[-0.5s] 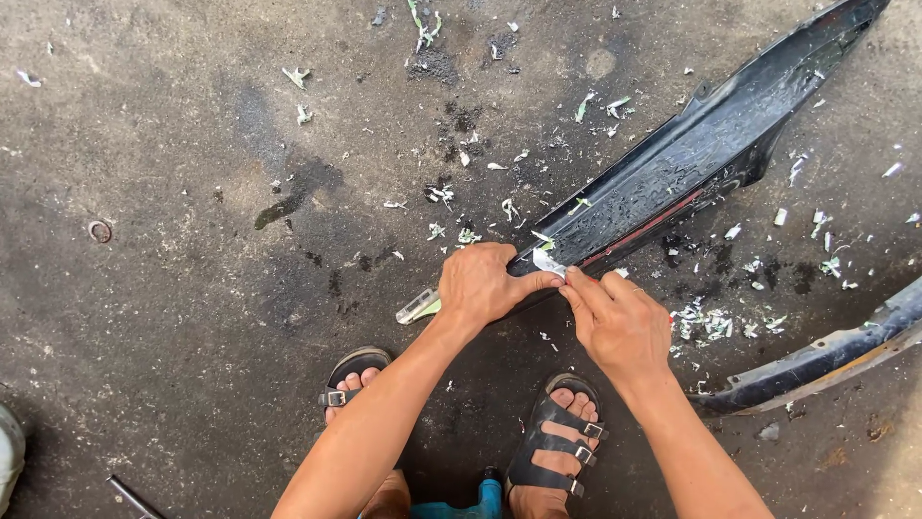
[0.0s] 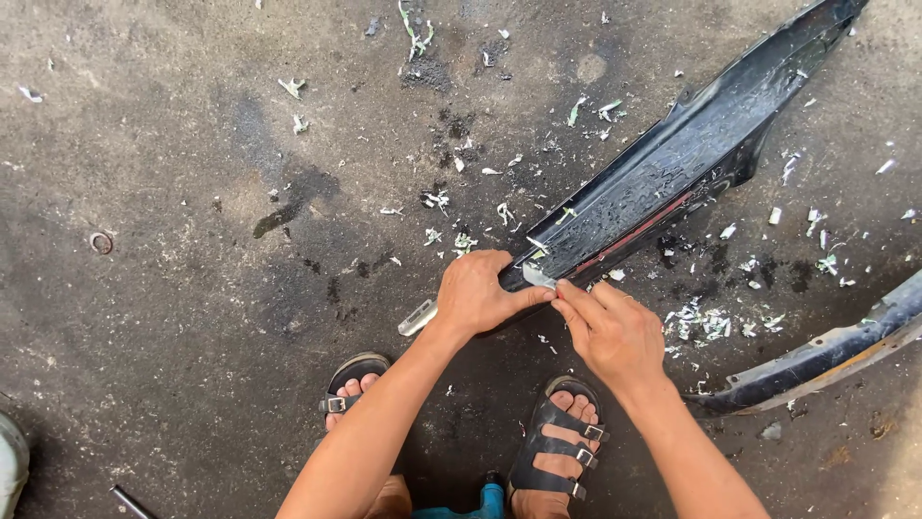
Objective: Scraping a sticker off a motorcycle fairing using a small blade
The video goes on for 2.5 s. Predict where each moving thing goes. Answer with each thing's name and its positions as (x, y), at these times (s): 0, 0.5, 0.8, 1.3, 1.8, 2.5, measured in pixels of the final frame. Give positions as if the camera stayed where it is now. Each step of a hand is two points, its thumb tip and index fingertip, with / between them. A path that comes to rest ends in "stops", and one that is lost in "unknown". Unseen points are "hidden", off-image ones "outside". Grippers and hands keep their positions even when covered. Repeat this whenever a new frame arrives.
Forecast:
small scraper blade with red handle: (559, 288) (566, 275) (554, 282) (564, 269) (624, 240) (584, 282)
left hand: (550, 292)/(503, 287) (550, 278)/(496, 291) (543, 288)/(496, 286) (552, 274)/(500, 294) (548, 275)/(494, 290) (496, 334)/(466, 245)
right hand: (558, 297)/(560, 283) (560, 283)/(566, 270) (551, 294)/(554, 281) (559, 280)/(567, 266) (618, 251)/(624, 245) (572, 284)/(574, 268)

